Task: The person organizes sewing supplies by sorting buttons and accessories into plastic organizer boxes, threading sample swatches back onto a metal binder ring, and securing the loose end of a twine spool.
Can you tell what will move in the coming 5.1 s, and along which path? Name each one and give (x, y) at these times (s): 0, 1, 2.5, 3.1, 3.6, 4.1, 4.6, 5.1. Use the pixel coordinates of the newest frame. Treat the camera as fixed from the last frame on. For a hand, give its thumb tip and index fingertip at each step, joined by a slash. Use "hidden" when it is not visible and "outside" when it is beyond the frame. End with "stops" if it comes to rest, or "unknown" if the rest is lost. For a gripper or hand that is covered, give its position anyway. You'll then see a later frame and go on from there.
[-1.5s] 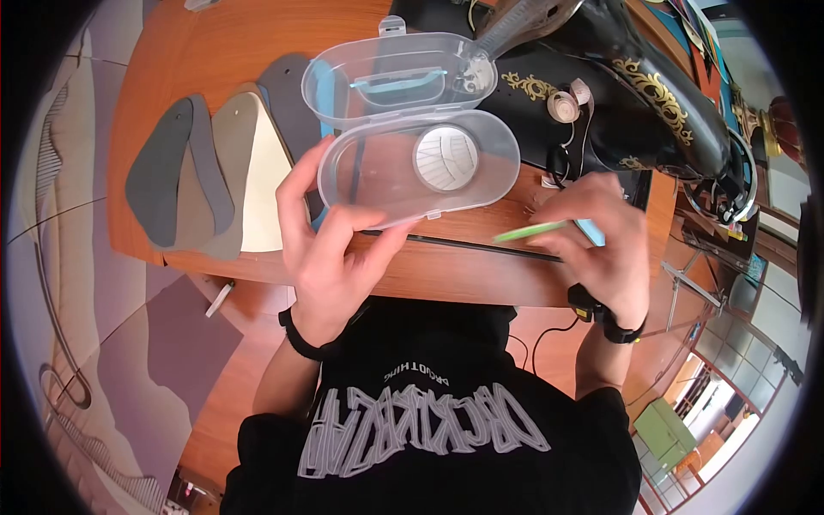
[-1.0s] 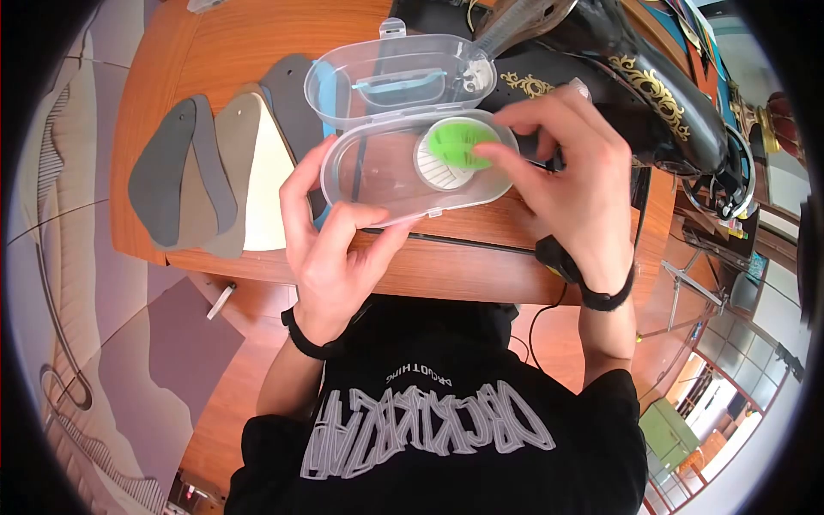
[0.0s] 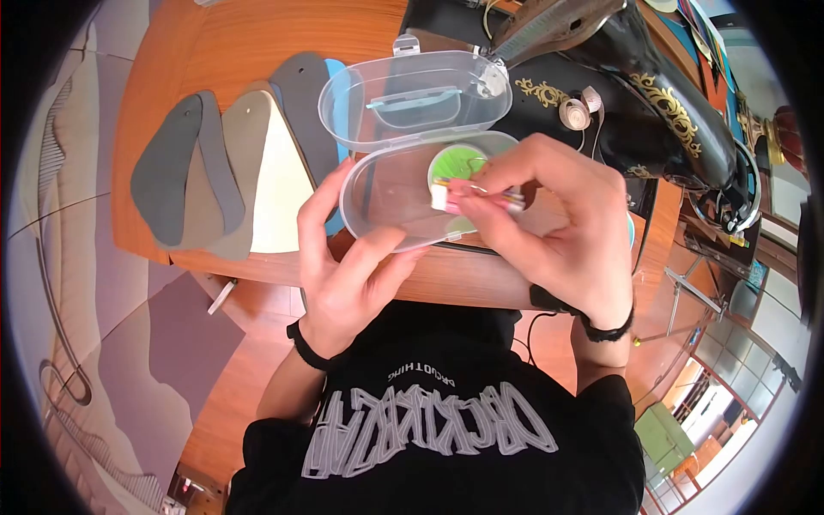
clear plastic box with blue handle: (418, 167) (422, 175) (448, 187) (446, 160) (452, 168) stops
green plastic disc: (457, 167) (496, 165) (513, 178) hidden hidden hidden hidden hidden
pink binder clip with white roll: (474, 197) (412, 203) (432, 211) hidden hidden hidden hidden hidden
light blue divided tray: (631, 232) (631, 232) (657, 207) (458, 197) (474, 203) stops
thin black hair tie: hidden hidden hidden (597, 216) (597, 216) (587, 216) (520, 216) (508, 217)
left hand: (420, 241)/(397, 228) (417, 242)/(397, 232) (425, 256)/(387, 200) (436, 256)/(410, 197) (430, 254)/(418, 199) (421, 246)/(425, 204) (422, 243)/(427, 199) (428, 244)/(429, 199)
right hand: (475, 206)/(488, 185) (575, 193)/(590, 155) (602, 262)/(632, 194) (451, 268)/(426, 222) (546, 231)/(543, 206) (597, 211)/(604, 204) (545, 212)/(556, 195) (530, 240)/(545, 218)

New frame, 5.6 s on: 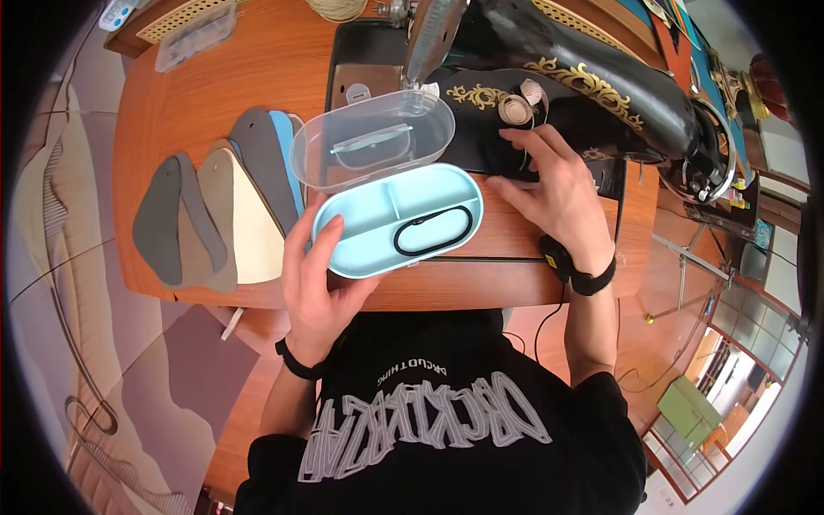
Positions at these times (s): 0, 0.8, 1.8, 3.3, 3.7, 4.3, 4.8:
clear plastic box with blue handle: (388, 188) (380, 191) (383, 191) (365, 178) (379, 165) stops
light blue divided tray: (398, 220) (392, 222) (394, 220) (381, 210) (399, 186) stops
thin black hair tie: (433, 230) (419, 226) (413, 231) (417, 213) (447, 196) stops
thick black hair tie: (505, 154) (394, 250) (360, 255) (343, 248) stops
cream rolled measuring tape: (515, 111) (515, 111) (515, 111) (501, 124) (499, 125) (460, 220) (460, 208)
left hand: (383, 261)/(336, 216) (383, 258)/(330, 212) (382, 259)/(330, 214) (370, 255)/(319, 221) (377, 268)/(304, 217) (468, 235)/(451, 173) (455, 225)/(438, 183)
right hand: (507, 175)/(511, 139) (436, 260)/(435, 245) (412, 292)/(396, 267) (500, 133)/(499, 107) (500, 139)/(496, 112) (478, 239)/(486, 210) (484, 232)/(487, 195)

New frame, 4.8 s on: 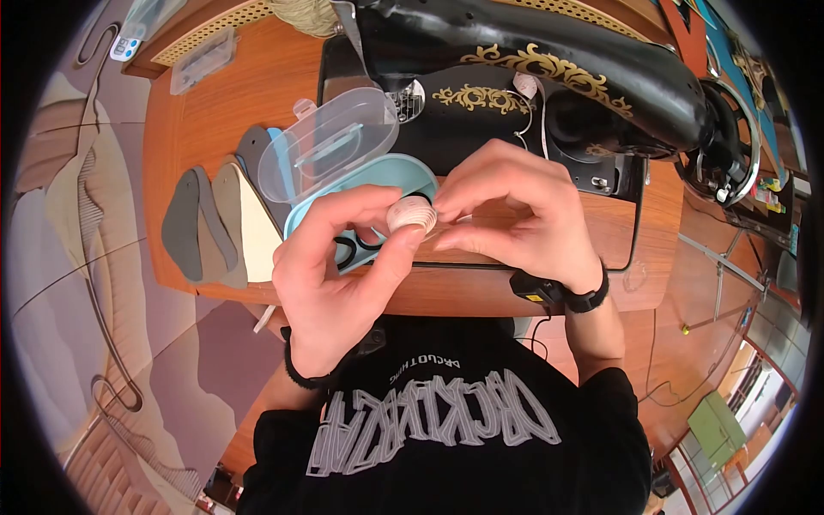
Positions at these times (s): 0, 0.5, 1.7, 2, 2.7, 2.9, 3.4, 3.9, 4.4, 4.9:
cream rolled measuring tape: (412, 218) (352, 216) (413, 236) (410, 242) (408, 245) (409, 247) (403, 247) (402, 244) (408, 250) (407, 242)
left hand: (413, 234)/(388, 193) (361, 223)/(342, 192) (420, 247)/(412, 212) (431, 271)/(412, 216) (418, 267)/(408, 237) (419, 275)/(409, 243) (419, 274)/(405, 240) (419, 272)/(407, 240) (419, 270)/(413, 207) (425, 270)/(409, 233)
right hand: (443, 241)/(438, 203) (481, 200)/(480, 182) (433, 246)/(431, 222) (432, 254)/(434, 224) (429, 267)/(426, 227) (428, 263)/(425, 235) (429, 258)/(424, 236) (432, 253)/(430, 235) (430, 265)/(420, 235) (434, 253)/(423, 241)

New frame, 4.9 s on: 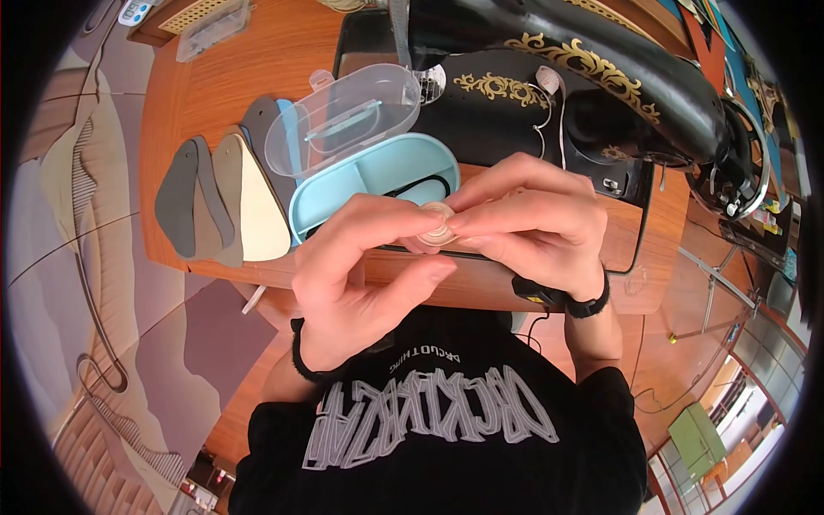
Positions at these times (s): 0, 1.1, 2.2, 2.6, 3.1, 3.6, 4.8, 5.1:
cream rolled measuring tape: (436, 224) (436, 239) (385, 180) (395, 161) stops
pink rolled measuring tape: (548, 80) (548, 80) (548, 80) (548, 80) (537, 72) (511, 136) (500, 194) (500, 193)
left hand: (446, 256)/(436, 216) (433, 269)/(437, 230) (397, 201)/(388, 183) (399, 185)/(389, 171) (392, 209)/(370, 174) (417, 220)/(398, 173) (458, 221)/(461, 195) (454, 223)/(454, 208)
right hand: (456, 239)/(450, 225) (459, 252)/(460, 228) (513, 150)/(514, 135) (548, 125)/(549, 91) (531, 106)/(533, 82) (516, 156)/(537, 126) (489, 214)/(476, 162) (498, 208)/(482, 163)

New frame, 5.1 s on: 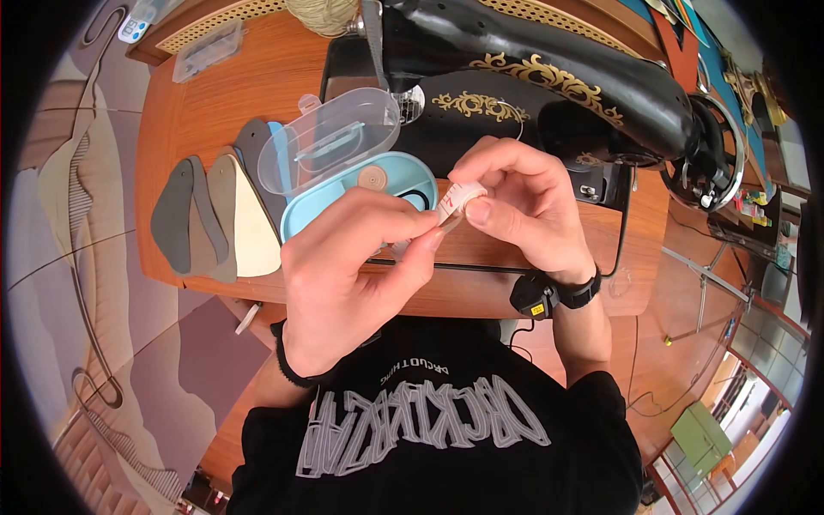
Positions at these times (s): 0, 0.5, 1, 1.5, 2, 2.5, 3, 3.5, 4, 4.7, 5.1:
pink rolled measuring tape: (462, 198) (449, 202) (429, 208) (414, 211) (423, 216) (423, 225) (428, 209) (432, 206) (430, 210) (422, 213) (420, 214)
right hand: (469, 215)/(452, 175) (454, 214)/(442, 175) (443, 221)/(431, 193) (444, 227)/(435, 197) (444, 233)/(423, 199) (439, 245)/(411, 202) (437, 230)/(437, 202) (443, 223)/(442, 194) (438, 225)/(429, 194) (435, 232)/(420, 198) (435, 230)/(419, 203)

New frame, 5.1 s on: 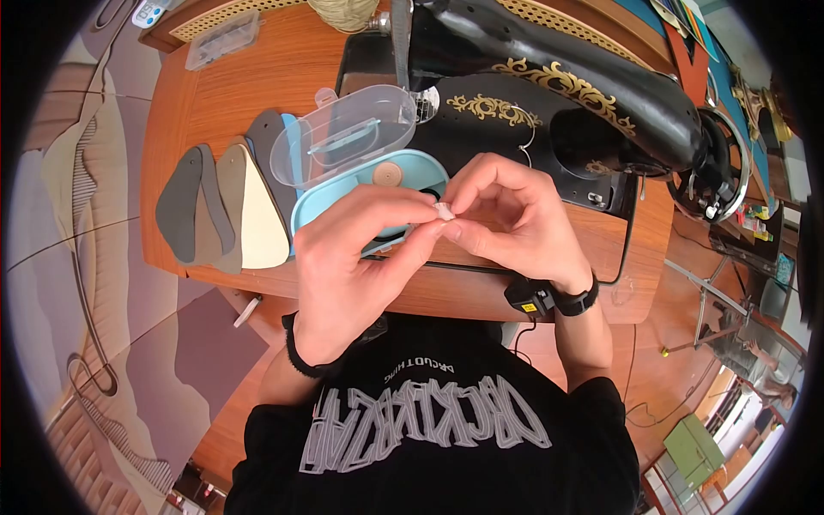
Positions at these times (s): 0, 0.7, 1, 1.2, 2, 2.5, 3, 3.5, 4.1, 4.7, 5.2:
clear plastic box with blue handle: (358, 170) (358, 170) (358, 170) (358, 170) (359, 183) (368, 188) (377, 208) (382, 244) (384, 248) (331, 226) (223, 78)
light blue divided tray: (368, 183) (368, 183) (368, 183) (368, 183) (369, 214) (371, 220) (370, 246) (361, 252) (367, 255) (315, 234) (214, 74)
thin black hair tie: (426, 194) (426, 194) (426, 194) (426, 194) (396, 225) (413, 226) (418, 255) (412, 259) (415, 259) (360, 239) hidden
thick black hair tie: (338, 240) (338, 240) (338, 240) (338, 240) (327, 247) (343, 253) (344, 275) (333, 276) (342, 274) (283, 266) hidden
cream rolled measuring tape: (388, 174) (388, 174) (388, 174) (388, 174) (385, 189) (398, 190) (405, 217) (396, 228) hidden hidden hidden
pink rolled measuring tape: (443, 210) (323, 189) (335, 206) (343, 200) (334, 208) (352, 213) (361, 235) (359, 237) (331, 230) (303, 223) hidden
left hand: (434, 225)/(433, 210) (318, 196)/(317, 181) (328, 201)/(321, 191) (338, 201)/(328, 193) (362, 250)/(316, 190) (365, 271)/(337, 199) (374, 284)/(317, 215) (376, 291)/(291, 201) (380, 292)/(352, 236) (321, 274)/(280, 213) (209, 112)/(179, 64)
right hand: (449, 229)/(435, 201) (458, 198)/(452, 182) (454, 192)/(450, 180) (452, 193)/(449, 180) (430, 226)/(425, 165) (440, 192)/(441, 134) (430, 161)/(429, 121) (446, 292)/(428, 222) (400, 284)/(411, 228) (433, 270)/(436, 175) (469, 201)/(473, 171)

